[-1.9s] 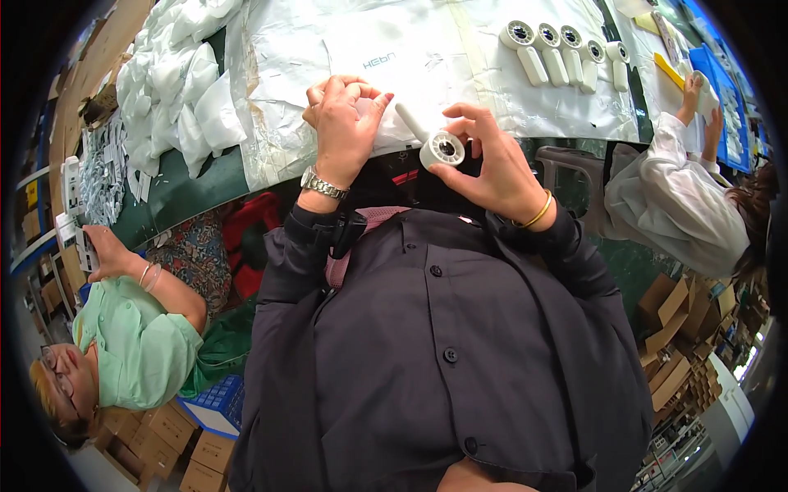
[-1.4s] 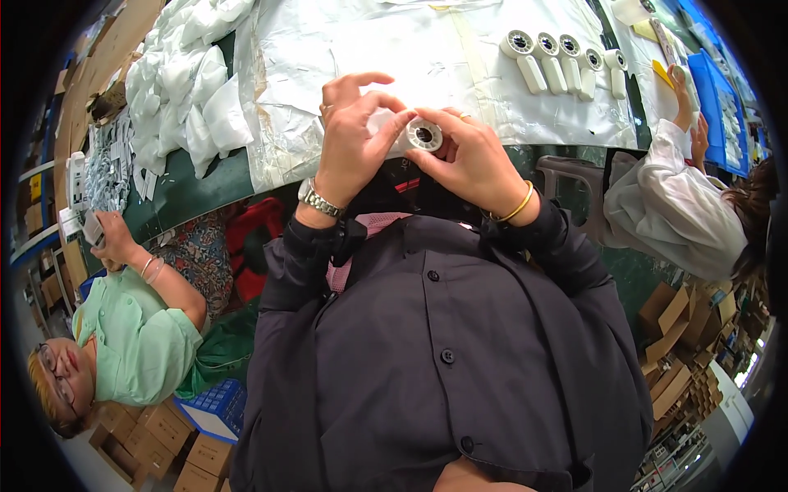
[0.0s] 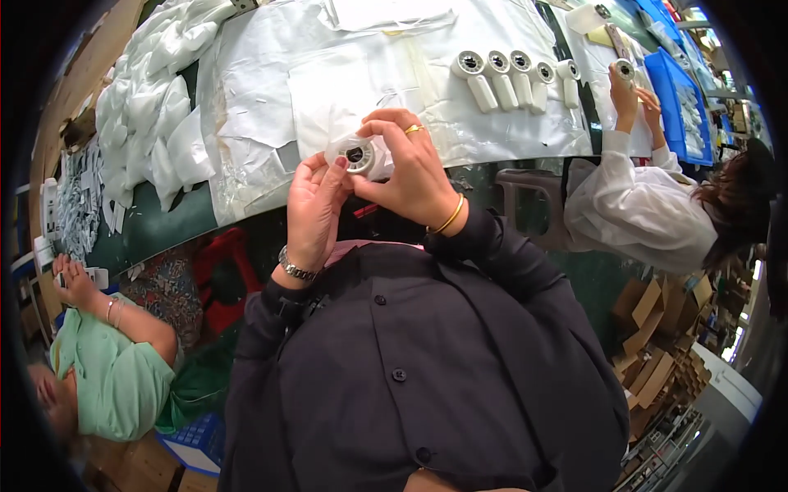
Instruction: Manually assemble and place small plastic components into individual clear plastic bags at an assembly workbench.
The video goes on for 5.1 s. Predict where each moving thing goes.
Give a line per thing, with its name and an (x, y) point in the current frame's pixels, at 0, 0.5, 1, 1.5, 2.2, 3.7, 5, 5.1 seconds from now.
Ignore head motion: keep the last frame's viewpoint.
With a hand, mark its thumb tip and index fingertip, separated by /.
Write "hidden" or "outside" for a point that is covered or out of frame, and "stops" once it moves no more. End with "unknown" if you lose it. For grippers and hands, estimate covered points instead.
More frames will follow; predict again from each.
white handheld mini fan: (352, 148) (357, 131) (358, 121) hidden hidden (348, 120) hidden hidden
translucent plastic bag: (345, 129) (348, 127) (340, 120) (346, 117) (352, 125) (345, 128) (351, 168) (350, 169)
left hand: (344, 154)/(349, 145) (353, 167)/(362, 177) (352, 173)/(357, 189) (346, 162)/(340, 169) (342, 174)/(340, 185) (337, 183)/(341, 201) (308, 202)/(310, 198) (296, 193)/(293, 181)
right hand: (363, 166)/(372, 129) (370, 154)/(373, 117) (370, 131)/(369, 105) (390, 143)/(397, 128) (397, 158)/(403, 151) (350, 197)/(353, 187) (465, 167)/(471, 160) (451, 172)/(454, 162)

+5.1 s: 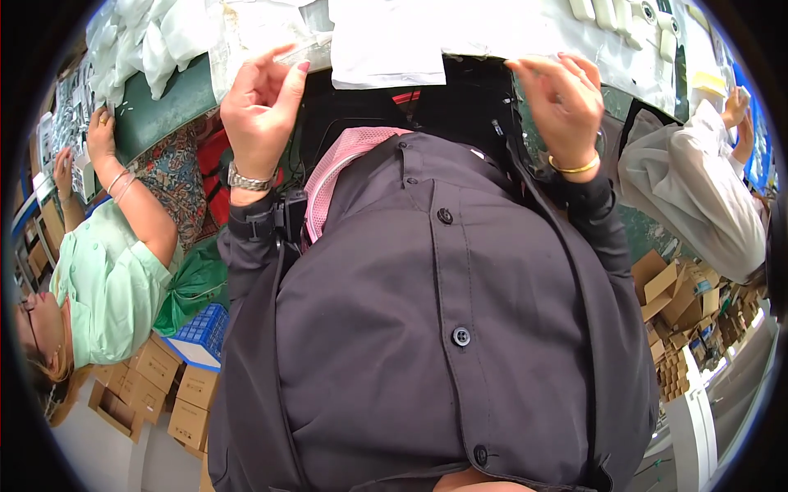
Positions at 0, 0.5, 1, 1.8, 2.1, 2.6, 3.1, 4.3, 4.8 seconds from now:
translucent plastic bag: (387, 44) (384, 20) outside outside (392, 4) outside outside stops
white handheld mini fan: (581, 7) (581, 7) (581, 7) (581, 7) (581, 7) (581, 7) (581, 7) (530, 6) (534, 0)
left hand: (310, 69)/(308, 55) (352, 57)/(359, 35) (354, 7)/(347, 9) outside (409, 19)/outside outside outside (401, 26)/outside (403, 25)/(394, 7)
right hand: (517, 70)/(524, 59) (429, 51)/(414, 38) outside/(428, 8) (427, 3)/(440, 4) (436, 17)/(435, 10) (450, 15)/(445, 8) (443, 20)/(446, 14) (525, 17)/outside (506, 14)/outside

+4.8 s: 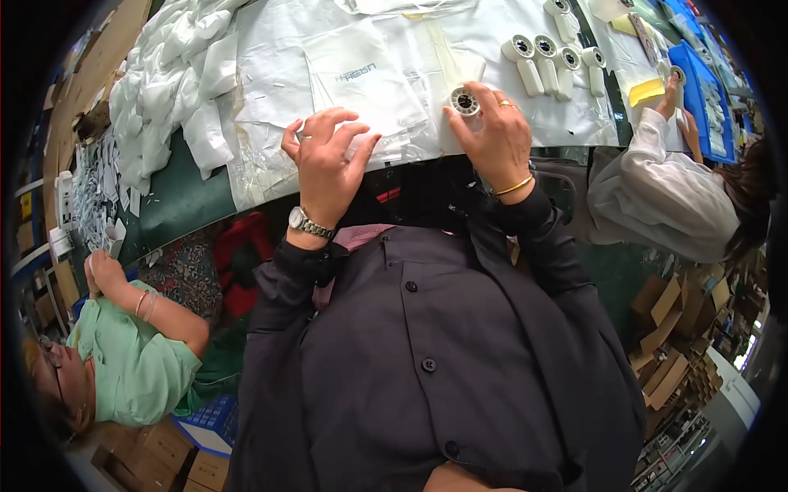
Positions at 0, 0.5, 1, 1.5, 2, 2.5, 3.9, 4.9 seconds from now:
white handheld mini fan: (468, 93) (403, 113) (406, 122) (423, 115) (413, 123) (446, 106) (471, 91) (471, 91)
translucent plastic bag: (361, 81) (361, 81) (361, 81) (361, 81) (361, 81) (361, 81) (361, 86) (364, 104)
left hand: (374, 139)/(365, 125) (380, 137)/(372, 123) (377, 118)/(370, 114) (381, 122)/(370, 119) (375, 116)/(365, 115) (377, 127)/(367, 126) (380, 143)/(382, 120) (345, 148)/(349, 160)
right hand: (451, 111)/(469, 85) (414, 141)/(427, 101) (419, 150)/(434, 117) (434, 142)/(455, 114) (426, 143)/(445, 120) (464, 133)/(482, 112) (395, 128)/(381, 139) (407, 137)/(392, 143)

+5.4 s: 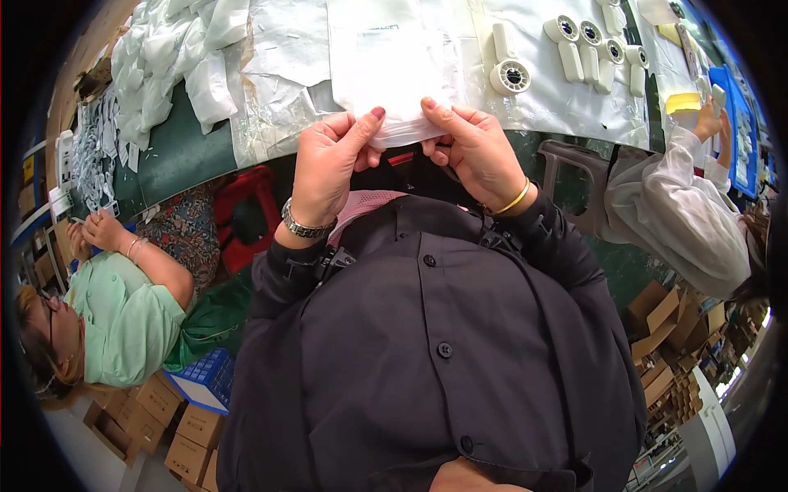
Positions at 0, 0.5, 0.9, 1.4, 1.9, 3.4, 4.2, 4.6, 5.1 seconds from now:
white handheld mini fan: (507, 65) (507, 65) (507, 65) (449, 76) (442, 89) (429, 108) (420, 108) (421, 90) (420, 78)
translucent plastic bag: (394, 86) (396, 75) (384, 61) (383, 58) (383, 58) (387, 47) (397, 65) stops
left hand: (377, 113)/(380, 136) (386, 98)/(371, 65) (375, 95)/(364, 70) (399, 109)/(396, 97) (399, 100)/(393, 93) (401, 75)/(396, 70) (404, 92)/(409, 86) (405, 101)/(408, 88) (406, 109)/(404, 94)
right hand: (430, 105)/(416, 118) (424, 118)/(418, 126) (491, 79)/(514, 54) (462, 100)/(472, 62) (446, 122)/(459, 85) (423, 142)/(451, 81) (422, 130)/(441, 89) (419, 111)/(440, 75) (425, 96)/(444, 71)

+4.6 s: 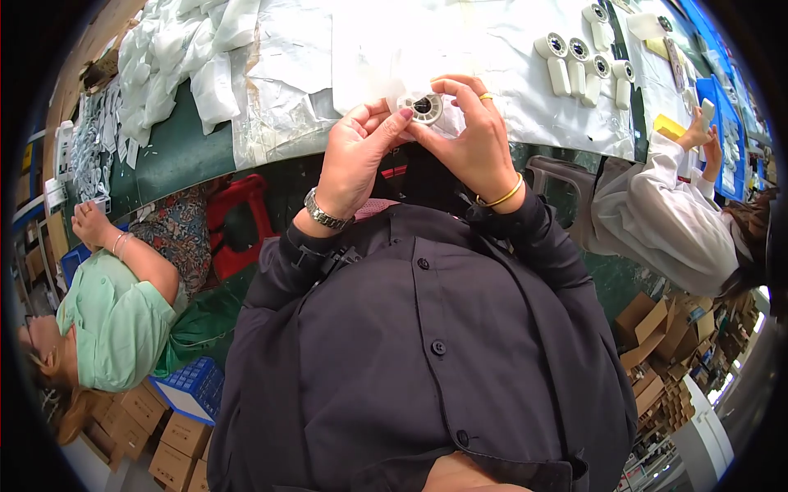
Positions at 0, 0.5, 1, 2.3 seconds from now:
white handheld mini fan: (417, 101) (416, 90) (414, 86) (415, 68)
translucent plastic bag: (400, 80) (396, 76) (404, 79) (418, 92)
left hand: (402, 112)/(404, 100) (402, 120)/(400, 105) (398, 127)/(386, 100) (393, 133)/(392, 142)
right hand: (414, 122)/(435, 88) (420, 108)/(439, 84) (441, 101)/(438, 67) (470, 149)/(467, 151)

